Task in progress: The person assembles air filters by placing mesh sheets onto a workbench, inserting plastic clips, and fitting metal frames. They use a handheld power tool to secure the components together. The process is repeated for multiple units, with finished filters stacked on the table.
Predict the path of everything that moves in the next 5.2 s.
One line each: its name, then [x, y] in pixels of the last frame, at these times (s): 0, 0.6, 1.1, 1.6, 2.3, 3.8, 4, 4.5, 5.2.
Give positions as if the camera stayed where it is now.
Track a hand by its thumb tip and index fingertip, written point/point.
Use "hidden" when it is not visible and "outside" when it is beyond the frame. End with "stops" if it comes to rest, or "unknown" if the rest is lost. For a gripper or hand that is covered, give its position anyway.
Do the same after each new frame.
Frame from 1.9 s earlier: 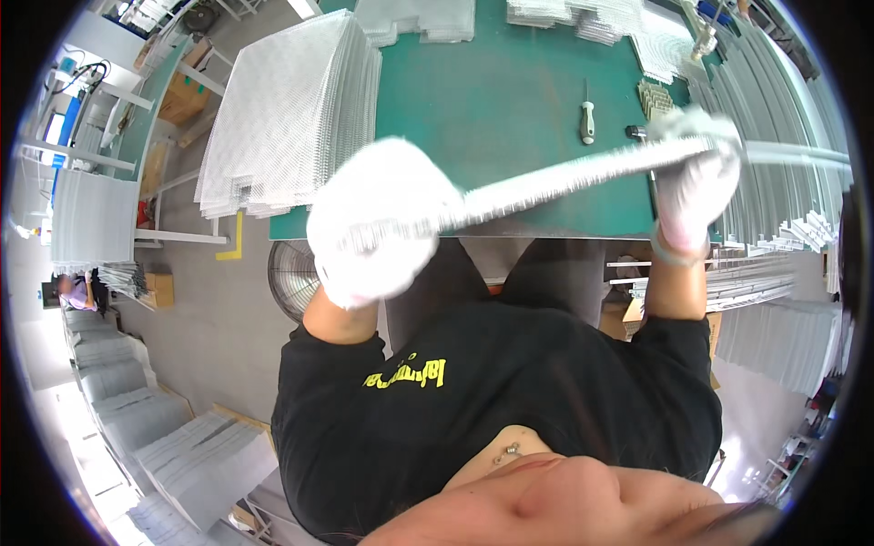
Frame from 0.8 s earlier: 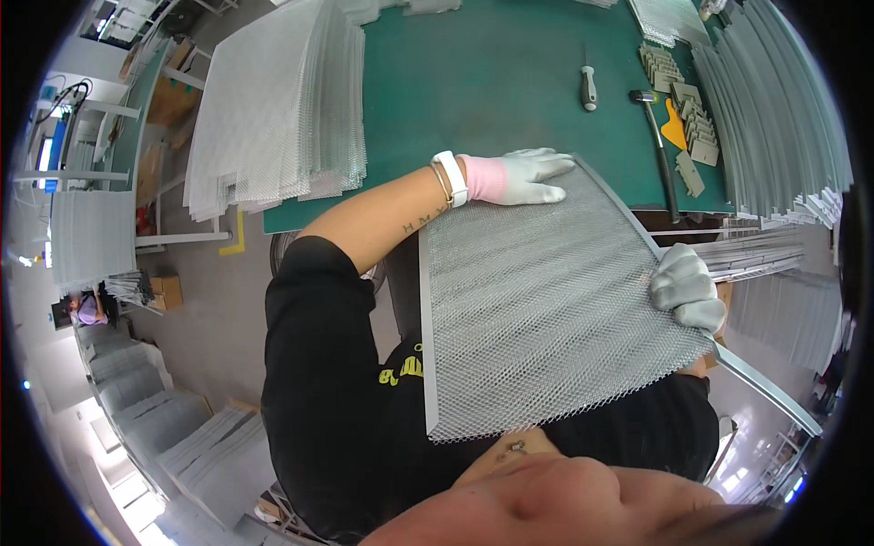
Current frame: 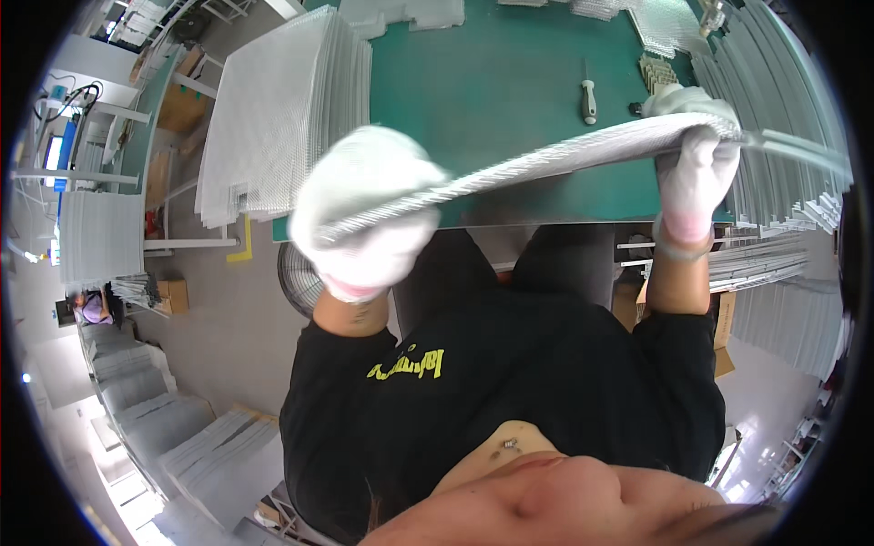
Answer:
metal-framed mesh filter: [533, 167] [546, 297] [544, 294] [544, 271] [511, 133] [523, 141] [514, 147] [496, 119] [489, 121]
left hand: [417, 224]/[396, 179] [454, 249]/[472, 216] [439, 217]/[442, 189] [456, 345]/[464, 312] [409, 166]/[387, 135] [418, 103]/[408, 75] [428, 106]/[357, 61] [399, 69]/[342, 52] [387, 76]/[358, 43]
right hand: [711, 141]/[680, 113] [681, 315]/[679, 296] [693, 305]/[675, 286] [686, 262]/[685, 243] [548, 160]/[630, 117] [668, 113]/[658, 83] [626, 115]/[597, 75] [597, 68]/[519, 25] [632, 73]/[595, 14]

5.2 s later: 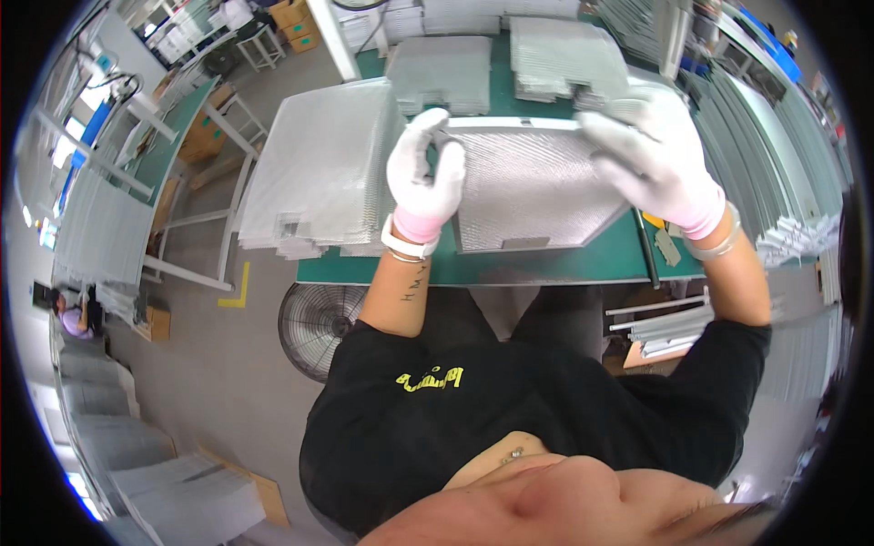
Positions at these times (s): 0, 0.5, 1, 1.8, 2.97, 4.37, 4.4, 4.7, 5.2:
metal-framed mesh filter: [530, 184] [576, 135] [517, 163] [523, 159] [522, 154] [521, 147] [523, 148] stops
black-handled mallet: [642, 235] [637, 221] [672, 244] [704, 196] [641, 230] stops
gray power screwdriver with feeder: [687, 30] [687, 30] [687, 30] [687, 30] hidden [645, 76] [646, 78] [703, 96] [710, 95]
left hand: [453, 145]/[439, 114] [544, 76]/[565, 45] [623, 205]/[642, 166] [640, 181]/[639, 132] [645, 181]/[634, 182] [643, 183]/[644, 171] stops
right hand: [623, 152]/[604, 115] [641, 248]/[649, 231] [659, 275]/[665, 260] [722, 245]/[724, 202] unknown

